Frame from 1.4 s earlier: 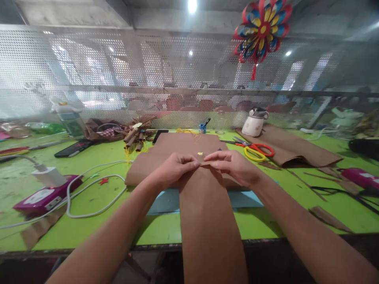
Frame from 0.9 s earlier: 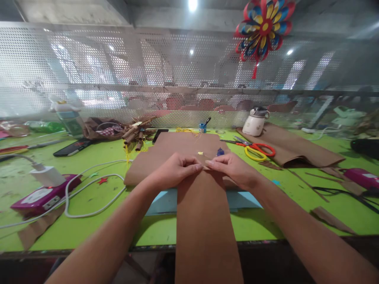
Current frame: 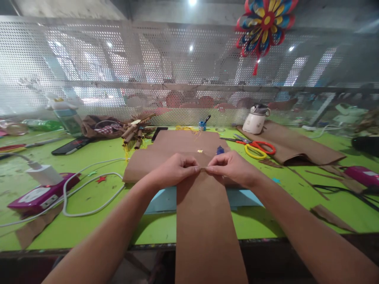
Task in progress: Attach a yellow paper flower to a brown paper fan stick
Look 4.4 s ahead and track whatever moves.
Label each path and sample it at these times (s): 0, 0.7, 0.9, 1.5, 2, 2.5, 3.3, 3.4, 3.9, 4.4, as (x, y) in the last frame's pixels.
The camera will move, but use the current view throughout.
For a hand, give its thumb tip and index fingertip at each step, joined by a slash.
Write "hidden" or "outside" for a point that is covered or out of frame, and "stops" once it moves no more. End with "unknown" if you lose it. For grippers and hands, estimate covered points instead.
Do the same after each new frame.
long brown paper strip: (207, 222) (205, 222) (205, 222) (207, 223) (209, 223) (212, 223) (212, 219) (213, 219) (215, 219) (218, 219)
left hand: (202, 170)/(198, 178) (203, 170)/(200, 178) (203, 171)/(201, 178) (202, 167)/(199, 174) (200, 170)/(196, 177) (201, 171)/(198, 178) (194, 163)/(195, 163) (194, 163)/(195, 163) (192, 166)/(194, 166) (192, 161)/(192, 168)
right hand: (206, 170)/(209, 174) (211, 160)/(211, 172) (205, 170)/(210, 178) (209, 162)/(209, 174) (211, 166)/(212, 174) (206, 167)/(206, 175) (214, 160)/(212, 167) (215, 160)/(212, 167) (215, 162)/(216, 170) (214, 162)/(217, 172)

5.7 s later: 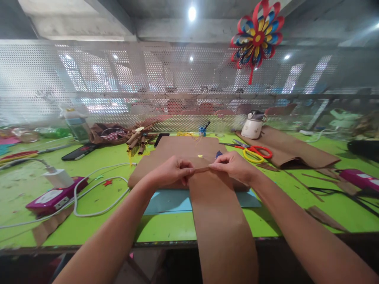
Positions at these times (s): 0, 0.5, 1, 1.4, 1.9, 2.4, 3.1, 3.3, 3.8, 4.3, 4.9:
long brown paper strip: (221, 223) (222, 224) (224, 221) (225, 221) (219, 216) (224, 216) (216, 220) (212, 220) (204, 219) (210, 220) (210, 219)
left hand: (198, 172)/(194, 179) (202, 171)/(197, 179) (196, 167)/(192, 174) (197, 168)/(193, 174) (200, 168)/(197, 175) (200, 168)/(199, 174) (195, 166)/(194, 163) (195, 164)/(193, 160) (198, 165)/(201, 160) (195, 158)/(199, 165) (197, 164)/(197, 163)
right hand: (211, 167)/(214, 173) (206, 170)/(206, 175) (214, 162)/(215, 167) (214, 161)/(213, 165) (206, 166)/(207, 171) (208, 163)/(208, 167) (213, 164)/(210, 161) (213, 164)/(209, 158) (212, 168)/(204, 160) (204, 175)/(207, 179) (210, 164)/(209, 162)

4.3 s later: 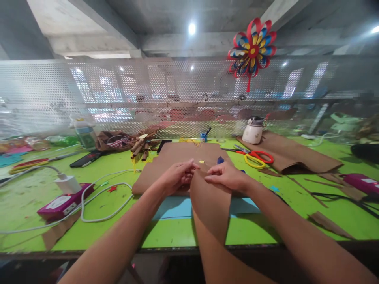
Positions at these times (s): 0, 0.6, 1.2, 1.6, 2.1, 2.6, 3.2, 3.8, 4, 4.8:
long brown paper strip: (212, 225) (212, 224) (213, 226) (213, 229) (215, 231) (217, 231) (213, 230) (211, 230) (210, 229) (219, 229)
left hand: (197, 164)/(201, 170) (198, 169)/(199, 169) (198, 171)/(200, 167) (198, 166)/(203, 172) (204, 177)/(206, 184) (205, 177)/(205, 184) (204, 177)/(203, 186) (203, 177)/(200, 185) stops
right hand: (205, 180)/(209, 184) (211, 170)/(210, 167) (213, 169)/(211, 165) (211, 173)/(207, 172) (212, 176)/(208, 172) (216, 175)/(209, 171) (207, 177)/(210, 182) (208, 178)/(205, 179) (209, 176)/(206, 178) (210, 172)/(211, 177)

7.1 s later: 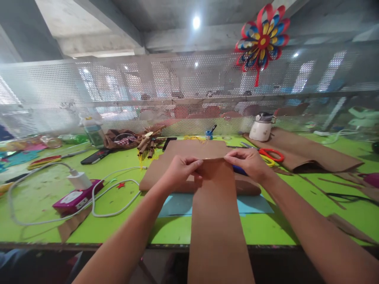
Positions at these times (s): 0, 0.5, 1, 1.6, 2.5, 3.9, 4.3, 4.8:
long brown paper strip: (217, 219) (218, 220) (217, 220) (214, 220) (212, 219) (222, 219) (222, 215) (208, 221)
left hand: (203, 164)/(204, 169) (209, 170)/(213, 172) (211, 170)/(211, 175) (207, 170)/(210, 173) (204, 171)/(203, 178) (210, 177)/(212, 176) (206, 167)/(209, 170) (206, 173)/(206, 172)
right hand: (226, 159)/(225, 162) (216, 169)/(212, 173) (214, 170)/(211, 174) (216, 169)/(217, 174) (219, 172)/(221, 178) (218, 177)/(214, 175) (216, 169)/(214, 169) (212, 172)/(211, 172)

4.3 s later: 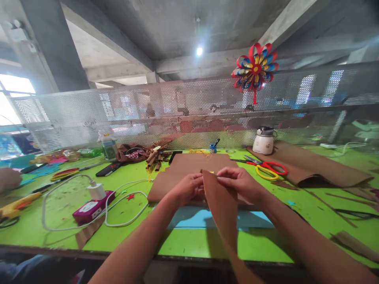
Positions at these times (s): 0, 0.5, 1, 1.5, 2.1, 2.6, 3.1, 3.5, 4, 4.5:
long brown paper strip: (226, 226) (213, 233) (218, 232) (218, 233) (216, 239) (221, 240) (228, 241) (226, 236) stops
left hand: (210, 179)/(213, 182) (210, 184)/(211, 184) (207, 180)/(209, 174) (205, 181)/(209, 176) (210, 182)/(206, 192) (213, 185)/(212, 194) (213, 188)/(210, 196) (212, 187)/(210, 195) (211, 186)/(211, 192) (212, 186)/(214, 190)
right hand: (219, 181)/(217, 181) (216, 184)/(216, 184) (224, 179)/(221, 175) (225, 179)/(223, 175) (221, 183)/(216, 183) (220, 184)/(217, 184) (226, 186)/(218, 182) (217, 184)/(220, 189) (218, 183)/(221, 186) (217, 186)/(216, 188)

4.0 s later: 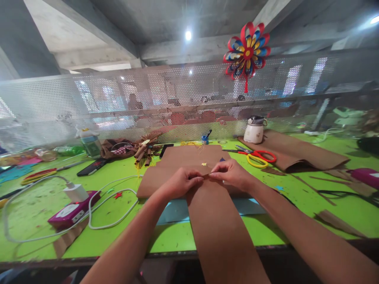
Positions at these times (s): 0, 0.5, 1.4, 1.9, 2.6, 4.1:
long brown paper strip: (219, 227) (220, 227) (217, 214) (221, 222) (213, 229) (219, 228)
left hand: (202, 179)/(203, 185) (204, 179)/(205, 183) (200, 179)/(196, 189) (199, 177)/(192, 188) (196, 176)/(193, 177) unknown

